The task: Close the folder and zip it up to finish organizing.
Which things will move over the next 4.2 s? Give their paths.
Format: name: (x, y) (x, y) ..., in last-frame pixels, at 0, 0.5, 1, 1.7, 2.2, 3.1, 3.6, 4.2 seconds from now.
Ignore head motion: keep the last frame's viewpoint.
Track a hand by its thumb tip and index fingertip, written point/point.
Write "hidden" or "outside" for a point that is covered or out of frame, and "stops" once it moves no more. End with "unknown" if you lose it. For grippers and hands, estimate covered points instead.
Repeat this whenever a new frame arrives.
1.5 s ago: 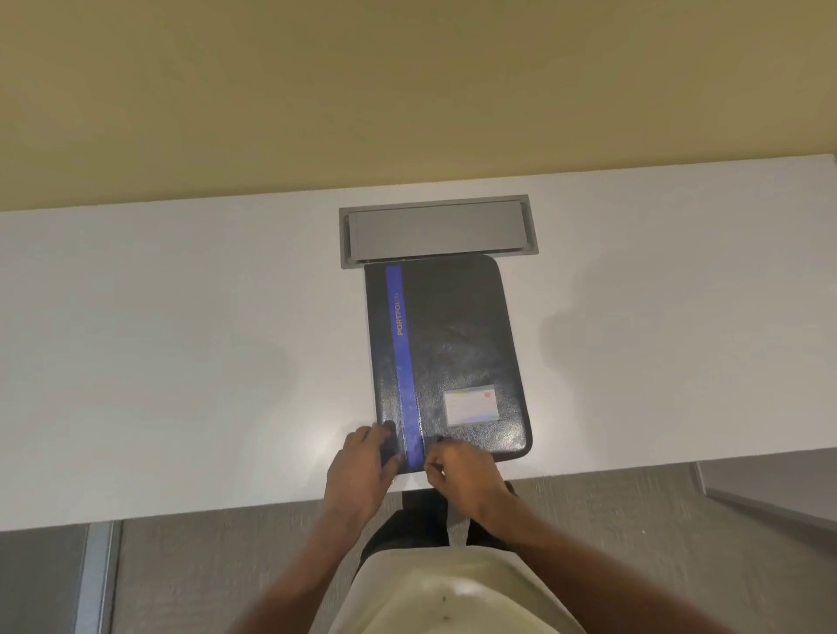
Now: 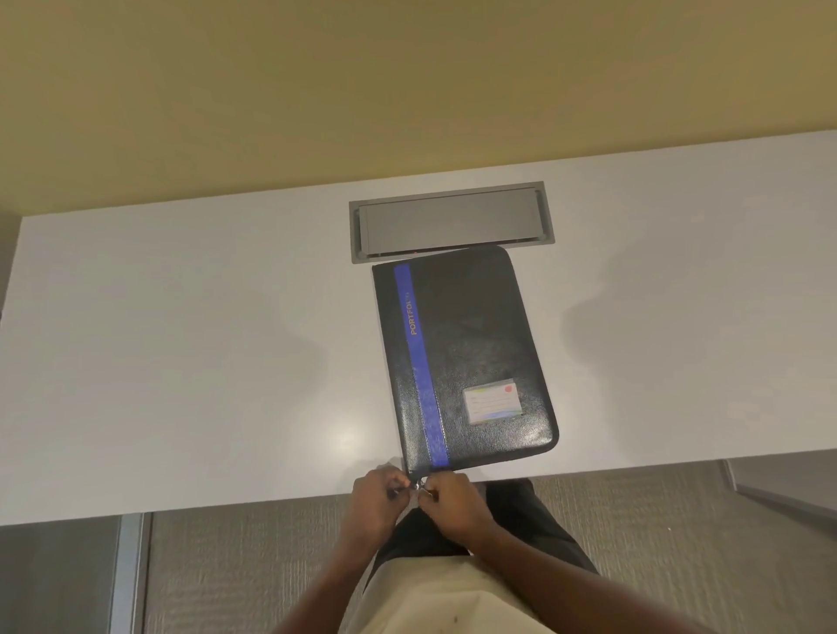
black zip portfolio folder with blue stripe: (462, 358) (463, 359) (462, 361) (460, 361) (463, 359) (462, 353) (461, 342) (463, 336)
left hand: (405, 496)/(408, 490) (396, 485)/(399, 489) (385, 489)/(387, 495) (526, 461)/(525, 384) (525, 463)/(526, 389) (535, 462)/(515, 398) (469, 266)/(450, 234) (473, 260)/(466, 249)
right hand: (422, 491)/(431, 507) (446, 512)/(456, 513) (540, 481)/(543, 482) (555, 455)/(553, 462) (562, 404)/(563, 402) (529, 269)/(540, 272) (519, 264)/(513, 267) (510, 237)/(505, 240)

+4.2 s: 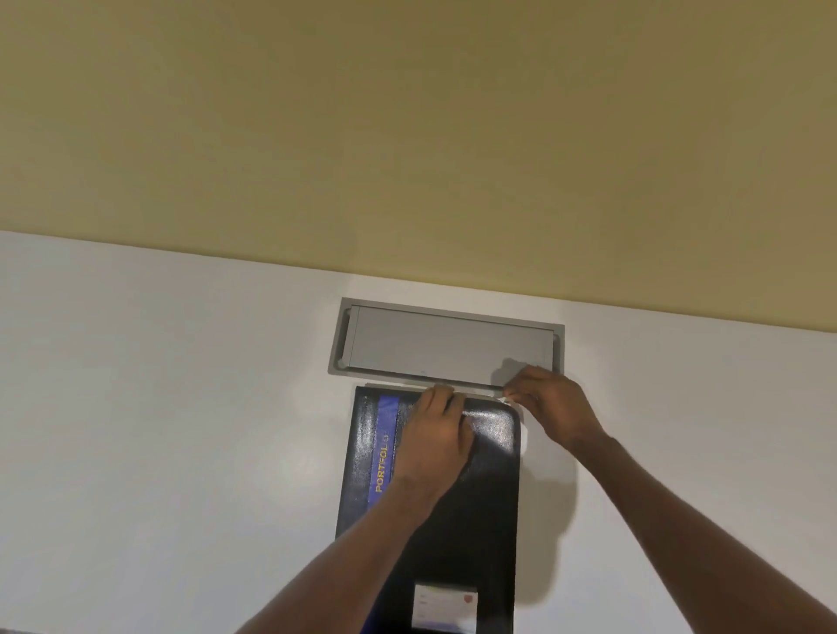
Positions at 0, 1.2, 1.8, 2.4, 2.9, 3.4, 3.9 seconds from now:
black zip portfolio folder with blue stripe: (429, 512) (429, 519) (432, 538) (425, 529) (405, 431) (400, 418) (398, 427)
left hand: (462, 419)/(458, 399) (461, 434)/(455, 408) (394, 497)/(347, 454) (370, 497)/(366, 499) (348, 404)/(349, 401) (348, 388)/(344, 384) (331, 447)/(327, 418)
right hand: (512, 395)/(506, 396) (396, 373)/(383, 367) (480, 512)/(524, 476) (487, 512)/(489, 508) (469, 415)/(468, 405) (460, 395)/(473, 391) (406, 464)/(431, 425)

